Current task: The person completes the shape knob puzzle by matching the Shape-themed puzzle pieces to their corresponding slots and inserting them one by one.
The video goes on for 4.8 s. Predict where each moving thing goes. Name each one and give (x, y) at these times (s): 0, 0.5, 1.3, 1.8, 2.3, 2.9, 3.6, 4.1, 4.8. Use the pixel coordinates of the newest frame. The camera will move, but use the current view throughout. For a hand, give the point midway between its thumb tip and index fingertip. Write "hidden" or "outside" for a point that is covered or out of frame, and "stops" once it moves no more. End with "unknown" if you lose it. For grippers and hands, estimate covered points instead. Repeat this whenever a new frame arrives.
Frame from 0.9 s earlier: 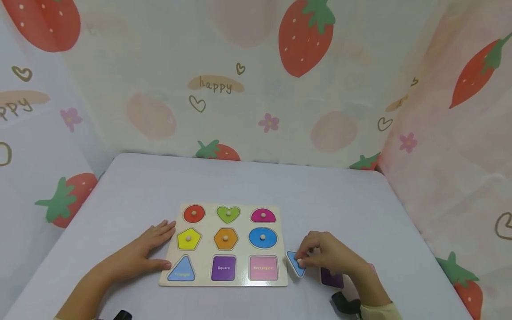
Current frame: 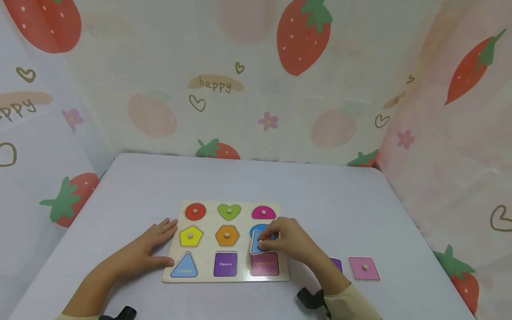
blue triangle puzzle piece: (258, 243) (226, 247) (190, 256) (183, 266) stops
right hand: (256, 238) (225, 242) (193, 249) (186, 258) (182, 259) (182, 258) (184, 257) (207, 241) (268, 239)

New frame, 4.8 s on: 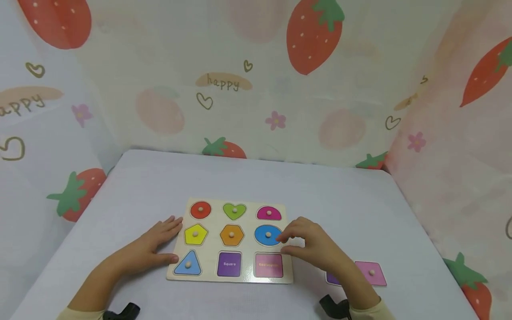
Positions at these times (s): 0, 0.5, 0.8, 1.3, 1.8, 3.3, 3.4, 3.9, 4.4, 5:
purple square puzzle piece: (333, 277) (333, 277) (333, 277) (333, 277) (338, 274) (330, 253) (329, 250) (327, 246) (324, 245) (311, 239)
right hand: (274, 240) (299, 239) (310, 240) (325, 248) (326, 257) (323, 245) (323, 243) (321, 240) (317, 239) (305, 234)

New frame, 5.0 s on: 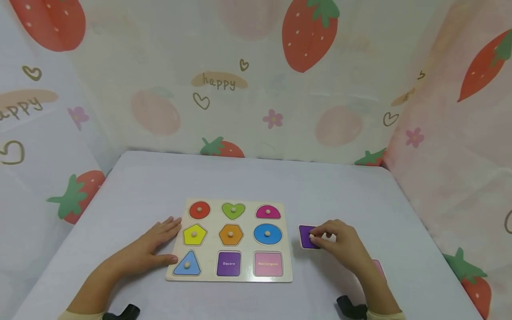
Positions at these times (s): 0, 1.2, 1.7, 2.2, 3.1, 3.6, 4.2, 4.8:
purple square puzzle piece: (310, 236) (239, 241) (232, 250) (228, 258) (226, 262) stops
right hand: (303, 232) (238, 237) (232, 244) (227, 252) (226, 256) (226, 257) (226, 253) (245, 239)

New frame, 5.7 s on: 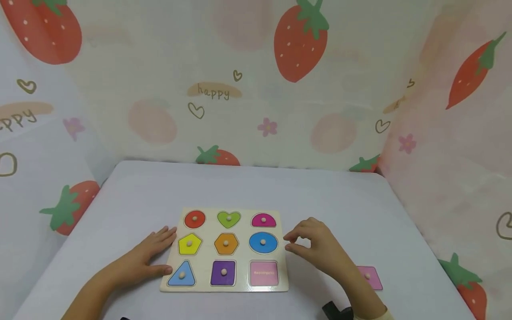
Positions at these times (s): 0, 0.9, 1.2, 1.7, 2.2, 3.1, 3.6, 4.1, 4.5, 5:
pink rectangle puzzle piece: (369, 277) (369, 277) (369, 277) (366, 277) (366, 277) (359, 271) (342, 260) (323, 256) (313, 254) (300, 257)
right hand: (281, 238) (341, 245) (349, 253) (358, 268) (355, 271) (349, 262) (333, 254) (316, 250) (306, 248) (293, 249)

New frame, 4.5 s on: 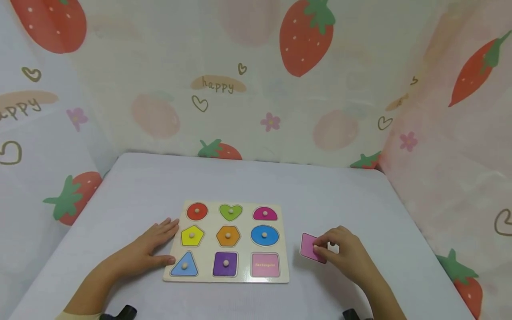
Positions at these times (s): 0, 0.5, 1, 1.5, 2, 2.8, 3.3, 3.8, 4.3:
pink rectangle puzzle piece: (314, 248) (301, 250) (281, 251) (268, 260) stops
right hand: (307, 242) (295, 243) (278, 245) (265, 252) (261, 255) (260, 257) (259, 255) stops

